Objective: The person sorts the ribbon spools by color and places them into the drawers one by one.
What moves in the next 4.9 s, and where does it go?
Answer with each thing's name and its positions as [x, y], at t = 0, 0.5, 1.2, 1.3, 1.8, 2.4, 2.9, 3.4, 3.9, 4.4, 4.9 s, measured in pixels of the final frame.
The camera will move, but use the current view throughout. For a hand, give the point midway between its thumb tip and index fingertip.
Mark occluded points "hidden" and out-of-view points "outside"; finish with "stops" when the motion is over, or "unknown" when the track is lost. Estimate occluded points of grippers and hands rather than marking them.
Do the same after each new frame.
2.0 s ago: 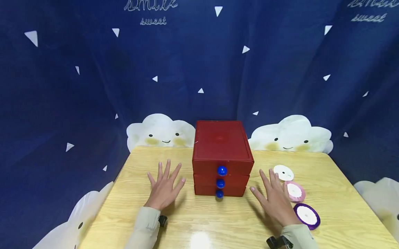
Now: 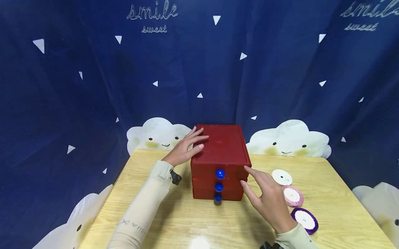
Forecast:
red top drawer with blue knob: [221, 171] [221, 171] [221, 172] [221, 171] [221, 171] [221, 177] [221, 180] [222, 182] [222, 186] [222, 189] [223, 191]
right hand: [245, 175] [230, 177] [221, 176] [221, 176] [220, 177] [220, 182] [221, 186] [223, 190] [222, 195] [223, 198] [224, 201]

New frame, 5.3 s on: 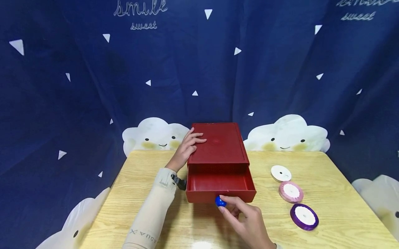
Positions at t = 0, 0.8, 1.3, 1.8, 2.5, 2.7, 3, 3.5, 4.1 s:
right hand: [223, 204] [224, 210] [224, 214] [226, 216] [242, 226] [249, 227] [259, 226] [276, 218] [296, 215]

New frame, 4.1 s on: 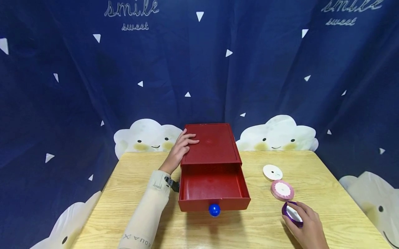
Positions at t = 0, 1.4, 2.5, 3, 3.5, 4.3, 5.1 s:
purple ribbon spool: [294, 214] [295, 214] [293, 212] [289, 203] [278, 189] [261, 178] [231, 169]
right hand: [287, 212] [290, 212] [288, 209] [287, 201] [276, 189] [259, 179] [230, 170]

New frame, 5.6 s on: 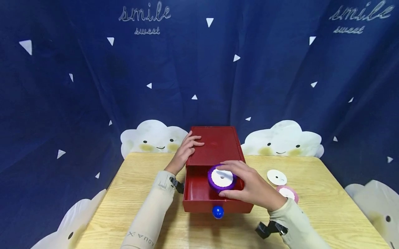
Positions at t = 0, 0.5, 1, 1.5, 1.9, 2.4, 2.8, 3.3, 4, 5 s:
purple ribbon spool: [222, 178] [217, 184] [214, 186] [215, 187] [216, 188] [219, 182] stops
right hand: [220, 182] [216, 186] [212, 190] [213, 190] [216, 187] [227, 185] [232, 197] [237, 207] [226, 221] [217, 213]

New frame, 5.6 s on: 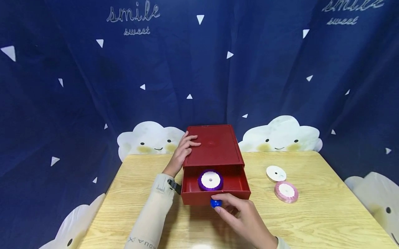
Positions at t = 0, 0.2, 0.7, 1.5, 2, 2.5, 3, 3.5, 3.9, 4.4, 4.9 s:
red top drawer with blue knob: [216, 194] [216, 192] [216, 191] [215, 186] [215, 185] [215, 185] [215, 181] [214, 178] [214, 173] stops
right hand: [216, 204] [216, 201] [216, 198] [216, 193] [215, 191] [215, 191] [215, 187] [215, 181] [214, 177] stops

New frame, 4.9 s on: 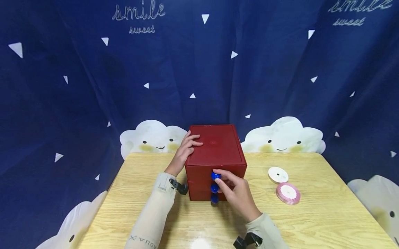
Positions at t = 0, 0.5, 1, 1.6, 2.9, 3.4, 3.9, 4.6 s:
right hand: [216, 176] [216, 176] [216, 175] [220, 178] [220, 185] [217, 189] [215, 188] [214, 188]

